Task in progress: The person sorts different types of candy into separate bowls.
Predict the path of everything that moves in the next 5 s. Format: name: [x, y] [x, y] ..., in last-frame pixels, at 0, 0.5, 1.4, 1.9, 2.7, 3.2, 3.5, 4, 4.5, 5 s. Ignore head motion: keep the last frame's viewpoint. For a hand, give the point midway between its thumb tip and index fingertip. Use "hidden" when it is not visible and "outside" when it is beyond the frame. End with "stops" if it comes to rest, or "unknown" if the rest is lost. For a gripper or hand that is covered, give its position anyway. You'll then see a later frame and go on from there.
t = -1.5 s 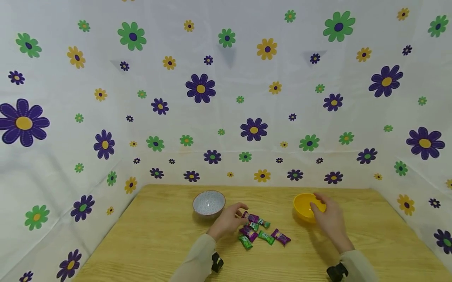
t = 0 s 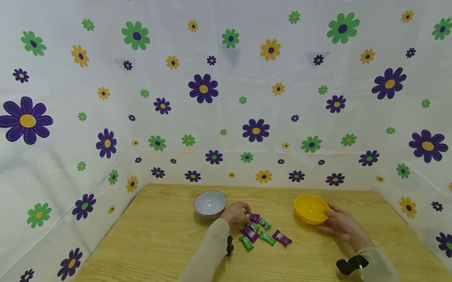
purple wrapped candy: [254, 218] [253, 217] [259, 202] [270, 197] [291, 202] [301, 204] [302, 206] [304, 210] [307, 214] [307, 214]
left hand: [241, 213] [240, 214] [249, 202] [259, 197] [279, 201] [286, 204] [288, 206] [288, 207] [284, 204] [265, 201]

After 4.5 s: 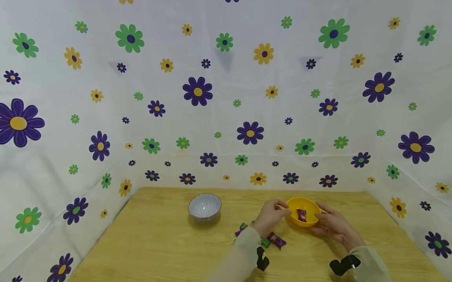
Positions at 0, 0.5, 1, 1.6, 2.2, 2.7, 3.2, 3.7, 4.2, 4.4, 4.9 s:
pair of purple wrapped candies: [239, 233] [239, 233] [239, 233] [239, 233] [239, 233] [245, 237] [245, 237] [245, 236] [245, 234] [245, 233] [248, 228]
left hand: [278, 206] [259, 203] [246, 207] [241, 215] [236, 223] [235, 227] [235, 230] [235, 231] [234, 229] [235, 229] [239, 224]

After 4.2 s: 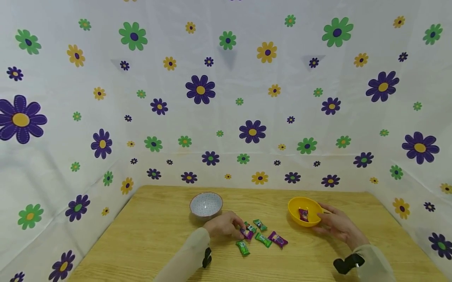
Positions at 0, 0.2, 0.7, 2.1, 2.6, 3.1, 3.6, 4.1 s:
pair of purple wrapped candies: [247, 233] [247, 232] [250, 228] [276, 210] [284, 209] [289, 209] [294, 208] [294, 208]
left hand: [236, 228] [236, 228] [241, 224] [266, 208] [273, 206] [278, 207] [282, 207] [282, 206]

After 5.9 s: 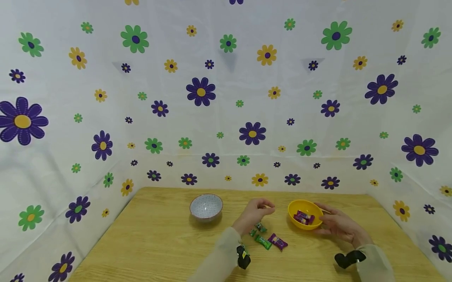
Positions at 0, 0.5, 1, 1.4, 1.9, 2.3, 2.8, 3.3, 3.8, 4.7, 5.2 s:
purple wrapped candy: [278, 242] [278, 242] [278, 242] [278, 242] [279, 242] [281, 240] [279, 238] [278, 238] [276, 236] [281, 219] [290, 216]
left hand: [264, 204] [260, 209] [269, 224] [270, 231] [271, 233] [270, 235] [269, 234] [266, 233] [265, 231] [270, 216] [279, 214]

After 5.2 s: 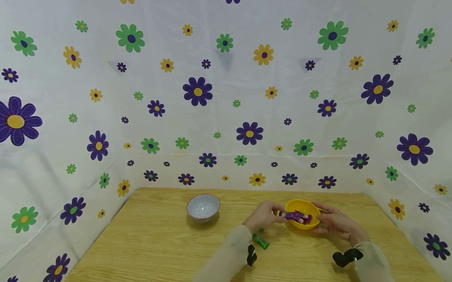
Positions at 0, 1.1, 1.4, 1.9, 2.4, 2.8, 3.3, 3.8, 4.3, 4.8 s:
purple wrapped candy: [287, 215] [300, 217] stops
left hand: [277, 213] [289, 213] [290, 214] [282, 209] [267, 207] [253, 204] [238, 198] [221, 194] [202, 192] [189, 194]

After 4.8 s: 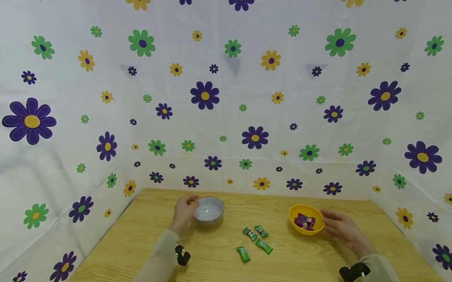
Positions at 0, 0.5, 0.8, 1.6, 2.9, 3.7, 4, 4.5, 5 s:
green wrapped candy: [264, 246] [264, 246] [264, 246] [264, 246] [263, 246] [265, 247] [265, 248] [264, 241] [258, 233]
right hand: [309, 209] [303, 201] [296, 203] [265, 227] [256, 240] [257, 241] [258, 241] [257, 235] [251, 228]

